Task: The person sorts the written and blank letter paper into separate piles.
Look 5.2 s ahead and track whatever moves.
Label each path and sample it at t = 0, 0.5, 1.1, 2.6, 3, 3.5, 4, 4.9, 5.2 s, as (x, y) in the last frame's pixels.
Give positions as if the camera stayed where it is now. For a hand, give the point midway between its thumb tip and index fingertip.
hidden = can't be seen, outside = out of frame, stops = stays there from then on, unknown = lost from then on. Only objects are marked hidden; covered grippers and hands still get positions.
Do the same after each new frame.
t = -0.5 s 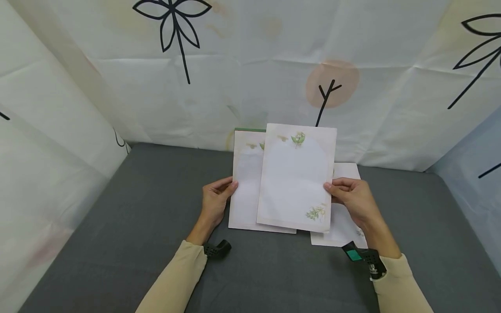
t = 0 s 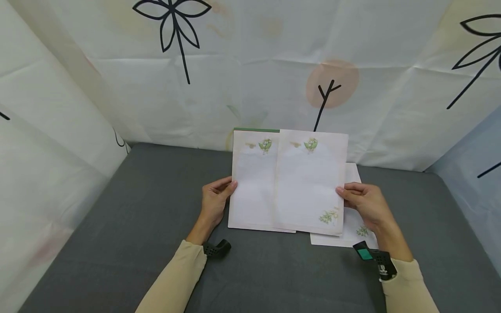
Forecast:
stack of letter paper: (264, 180) (264, 180) (264, 180) (264, 179) (263, 179) (263, 179) (264, 180) (267, 175) (269, 169)
pale floral letter sheet: (311, 182) (319, 184) (331, 186) (341, 196) (339, 199) stops
pale floral letter sheet: (262, 181) (264, 181) (264, 181) (264, 180) (263, 180) (263, 180) (264, 181) (267, 176) (269, 170)
right hand: (337, 190) (346, 191) (358, 191) (371, 199) (369, 202) (375, 197) (366, 192) (328, 182) (309, 178)

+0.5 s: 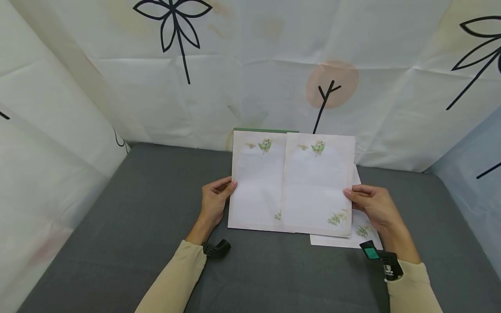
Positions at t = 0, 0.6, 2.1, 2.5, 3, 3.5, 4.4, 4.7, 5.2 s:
stack of letter paper: (264, 180) (264, 180) (263, 180) (263, 180) (263, 180) (263, 180) (267, 175) (269, 169) (272, 172)
pale floral letter sheet: (319, 184) (331, 186) (341, 196) (338, 200) stops
pale floral letter sheet: (264, 181) (264, 181) (263, 181) (263, 180) (263, 180) (263, 181) (267, 176) (269, 170) (272, 173)
left hand: (235, 182) (234, 181) (234, 181) (234, 181) (234, 181) (234, 181) (237, 177) (238, 172) (241, 174)
right hand: (345, 191) (358, 191) (371, 200) (368, 203) (374, 198) (366, 193) (327, 182) (309, 179) (302, 181)

